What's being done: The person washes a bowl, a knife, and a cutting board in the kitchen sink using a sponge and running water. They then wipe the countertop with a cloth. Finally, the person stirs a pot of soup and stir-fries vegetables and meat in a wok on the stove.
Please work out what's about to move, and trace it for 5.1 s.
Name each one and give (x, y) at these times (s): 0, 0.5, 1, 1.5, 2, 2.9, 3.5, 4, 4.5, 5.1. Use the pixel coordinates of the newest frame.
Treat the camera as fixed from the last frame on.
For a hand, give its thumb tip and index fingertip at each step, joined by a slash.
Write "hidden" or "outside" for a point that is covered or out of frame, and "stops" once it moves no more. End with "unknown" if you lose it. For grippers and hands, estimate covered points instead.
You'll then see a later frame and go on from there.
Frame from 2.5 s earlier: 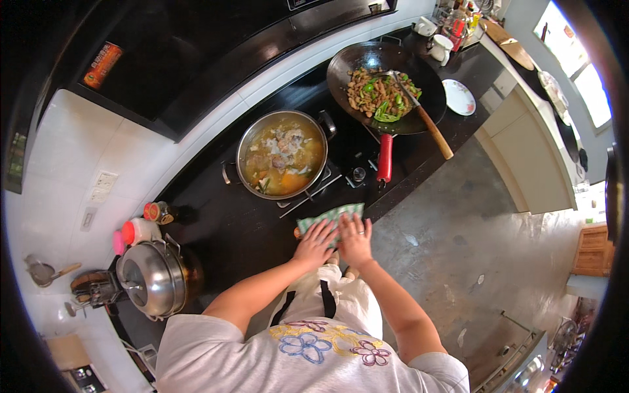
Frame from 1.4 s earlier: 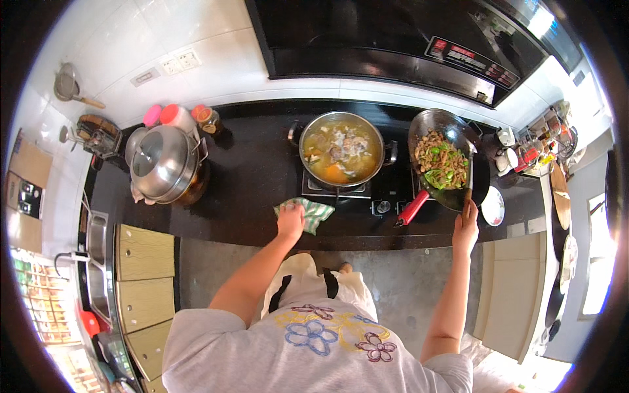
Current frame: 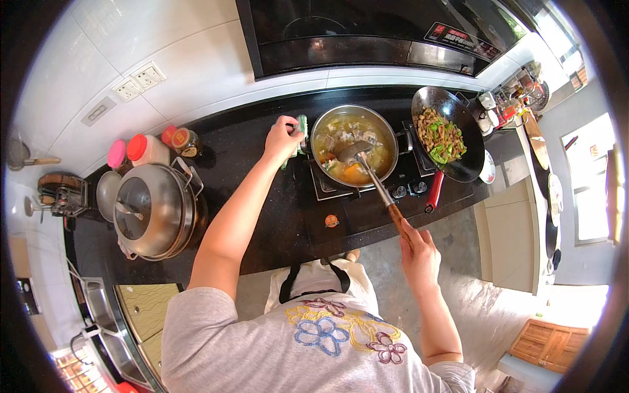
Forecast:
metal spatula with wooden handle: (383, 193) (399, 184) (397, 183) (399, 188) (395, 165) (391, 184) (385, 166) (410, 193) (409, 183) (383, 185)
right hand: (405, 241)/(405, 222) (421, 231)/(419, 212) (420, 226)/(418, 206) (429, 230)/(427, 211) (413, 203)/(414, 186) (414, 224)/(414, 205) (410, 203)/(406, 181) (434, 234)/(433, 216) (437, 227)/(433, 209) (420, 223)/(405, 200)

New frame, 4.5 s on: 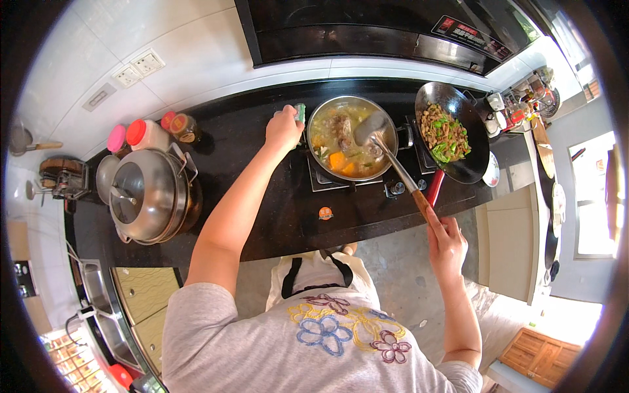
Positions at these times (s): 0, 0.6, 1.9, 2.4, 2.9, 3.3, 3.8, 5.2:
metal spatula with wooden handle: (407, 180) (379, 180) (402, 175) (398, 169) (384, 172) (391, 180) (396, 179) (403, 171)
right hand: (432, 228)/(429, 210) (414, 223)/(400, 198) (424, 215)/(424, 197) (417, 213)/(421, 193) (409, 212)/(408, 192) (415, 226)/(415, 205) (424, 224)/(425, 202) (422, 212)/(422, 192)

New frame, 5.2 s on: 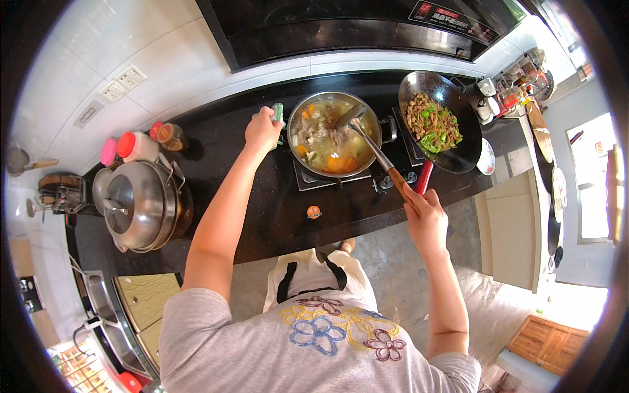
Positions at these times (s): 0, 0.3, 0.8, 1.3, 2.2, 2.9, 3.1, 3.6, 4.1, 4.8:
green and white striped cloth: (278, 114) (277, 114) (276, 116) (250, 146) (279, 187) stops
metal spatula with wooden handle: (386, 164) (395, 173) (383, 175) (402, 180) (466, 174) (460, 147) (478, 168) (478, 160) (474, 158) (474, 165)
black wok with red handle: (439, 122) (439, 122) (439, 122) (439, 122) (452, 127) stops
left hand: (278, 123)/(270, 114) (277, 123)/(268, 114) (275, 123)/(269, 115) (251, 151)/(244, 144) (414, 183)/(406, 169) (410, 185)/(404, 171) (413, 184)/(407, 170) (411, 183)/(405, 169) stops
right hand: (409, 206)/(407, 185) (418, 221)/(417, 199) (403, 222)/(405, 203) (413, 229)/(413, 211) (475, 205)/(476, 189) (470, 176)/(470, 160) (491, 203)/(492, 186) (487, 190)/(488, 174) (487, 185)/(487, 169) (478, 206)/(480, 194)

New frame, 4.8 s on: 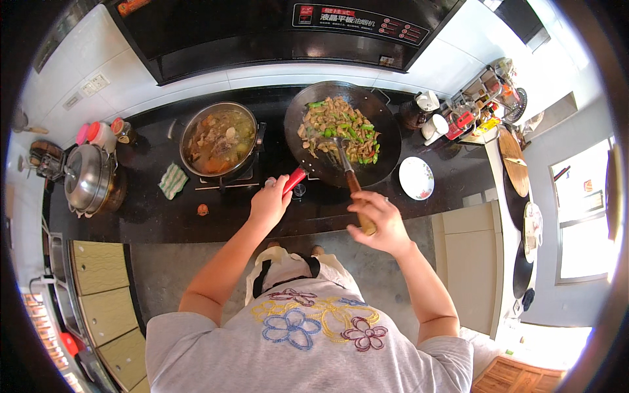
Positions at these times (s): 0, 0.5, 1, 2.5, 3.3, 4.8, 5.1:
metal spatula with wooden handle: (349, 173) (409, 144) (385, 138) (383, 139) (362, 163) (370, 155) (371, 172)
right hand: (354, 224)/(354, 210) (416, 141)/(419, 141) (400, 135)/(400, 137) (397, 142)/(397, 140) (374, 188)/(365, 178) (377, 169)/(379, 164) (381, 214)/(379, 200)

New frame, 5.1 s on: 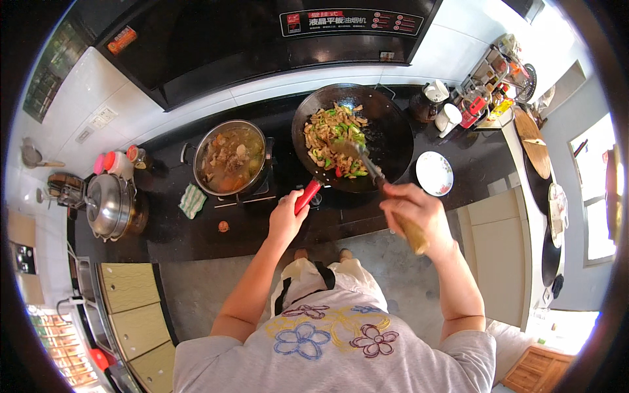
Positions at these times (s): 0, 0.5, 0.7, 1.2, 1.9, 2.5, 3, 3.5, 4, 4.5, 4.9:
metal spatula with wooden handle: (378, 178) (377, 149) (356, 161) (377, 159) (379, 160) (383, 149) (368, 177) (389, 154) (391, 130) (361, 143) (397, 194)
right hand: (394, 219)/(389, 206) (377, 175)/(375, 166) (360, 196)/(353, 184) (381, 179)/(380, 170) (390, 186)/(388, 179) (384, 176)/(382, 166) (386, 216)/(377, 208) (397, 174)/(397, 164) (401, 130)/(400, 128) (380, 162)/(374, 155) (425, 233)/(418, 222)

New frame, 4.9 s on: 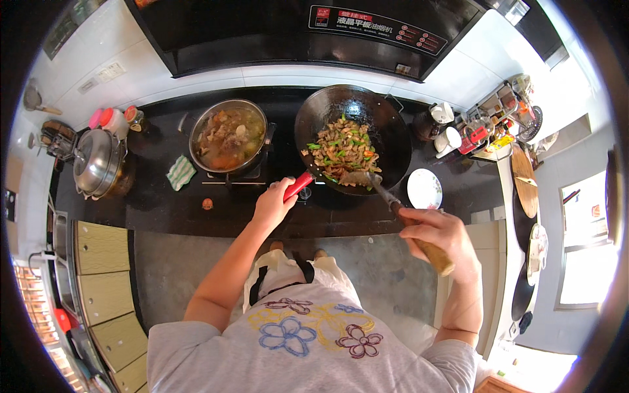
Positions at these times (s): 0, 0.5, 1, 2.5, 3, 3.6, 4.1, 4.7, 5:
metal spatula with wooden handle: (391, 201) (421, 157) (408, 153) (408, 162) (393, 125) (409, 165) (411, 161) (412, 148) (402, 141)
right hand: (412, 244)/(407, 232) (432, 155)/(433, 153) (424, 162)/(421, 158) (431, 135)/(427, 141) (409, 117)/(405, 119) (430, 129)/(428, 135) (430, 135)/(430, 142) (425, 149)/(425, 141) (421, 140)/(421, 140)

